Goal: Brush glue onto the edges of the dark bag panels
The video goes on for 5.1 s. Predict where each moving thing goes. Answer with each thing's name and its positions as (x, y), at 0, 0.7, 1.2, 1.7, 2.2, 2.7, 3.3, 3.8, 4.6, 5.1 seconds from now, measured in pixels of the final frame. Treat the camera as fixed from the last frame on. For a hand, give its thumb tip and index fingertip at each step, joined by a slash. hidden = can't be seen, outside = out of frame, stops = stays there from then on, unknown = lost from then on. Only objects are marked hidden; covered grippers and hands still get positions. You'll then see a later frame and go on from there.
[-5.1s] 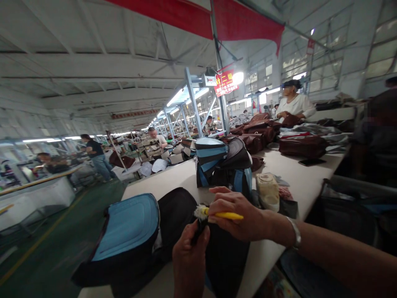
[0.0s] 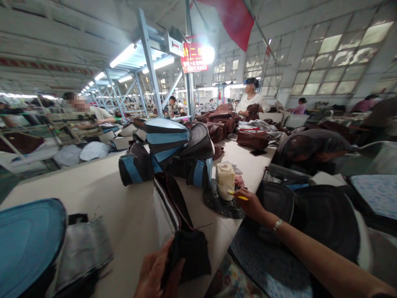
yellow-handled glue brush: (238, 195) (246, 186) (234, 211) (229, 224) (205, 210) (186, 219) (204, 254) (217, 246) outside (241, 203)
dark bag panel with grey lining: (179, 228) (189, 229) (189, 235) (188, 237) (190, 240) (186, 240) (154, 284) (155, 291) outside (176, 275)
left hand: (178, 261)/(171, 240) (201, 239)/(198, 221) (198, 243)/(197, 224) (196, 245)/(195, 225) (198, 248)/(206, 233) (199, 250)/(205, 236) outside outside/(145, 279) outside/(131, 289) (105, 253)/(111, 237)
right hand: (235, 196)/(233, 196) (236, 190)/(235, 190) (223, 221)/(225, 222) (230, 227)/(231, 229) (203, 220)/(210, 222) (189, 223)/(194, 221) (204, 246)/(205, 240) (214, 248)/(210, 245) outside (249, 191)/(248, 195)

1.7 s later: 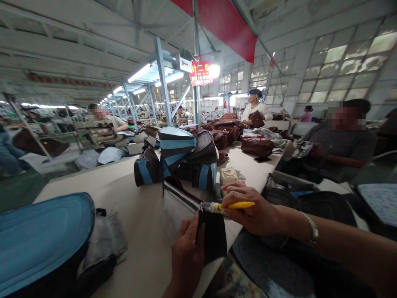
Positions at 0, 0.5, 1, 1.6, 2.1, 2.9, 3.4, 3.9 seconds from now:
yellow-handled glue brush: (227, 206) (209, 197) (195, 204) (208, 224) (216, 207) (176, 239) (236, 190) (235, 197)
dark bag panel with grey lining: (196, 222) (197, 225) (194, 225) (170, 254) (173, 250) (166, 268) (186, 251) (166, 253)
left hand: (202, 228)/(201, 213) (204, 232)/(210, 220) (204, 233)/(210, 223) outside/(153, 294) (164, 255)/(166, 243) (155, 256)/(157, 247) (136, 226)/(138, 217) (133, 257)/(151, 234)
right hand: (228, 209)/(228, 209) (208, 205)/(213, 207) (197, 207)/(201, 207) (208, 216)/(209, 217) (214, 208)/(212, 207) (171, 244)/(167, 245) (241, 180)/(241, 185) (241, 189)/(241, 197)

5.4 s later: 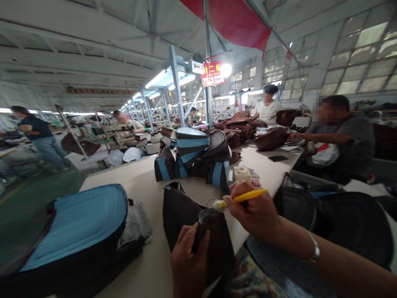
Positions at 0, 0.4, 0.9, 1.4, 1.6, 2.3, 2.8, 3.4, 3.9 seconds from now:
yellow-handled glue brush: (238, 199) (245, 182) (236, 193) (233, 198) (238, 190) (249, 183) (254, 189) (260, 188) (248, 178)
dark bag panel with grey lining: (197, 232) (198, 230) (198, 230) (198, 229) (197, 226) hidden hidden (182, 218) (180, 225)
left hand: (207, 234)/(206, 227) (210, 232)/(211, 222) (216, 232)/(219, 229) (215, 233)/(218, 227) (208, 231)/(210, 225) unknown
right hand: (224, 201)/(230, 205) (231, 184)/(237, 189) (225, 195)/(233, 201) (224, 202)/(232, 207) (230, 190)/(237, 195) (245, 183)/(247, 186) (249, 187)/(250, 189) (255, 183)/(256, 191) (242, 177)/(247, 183)

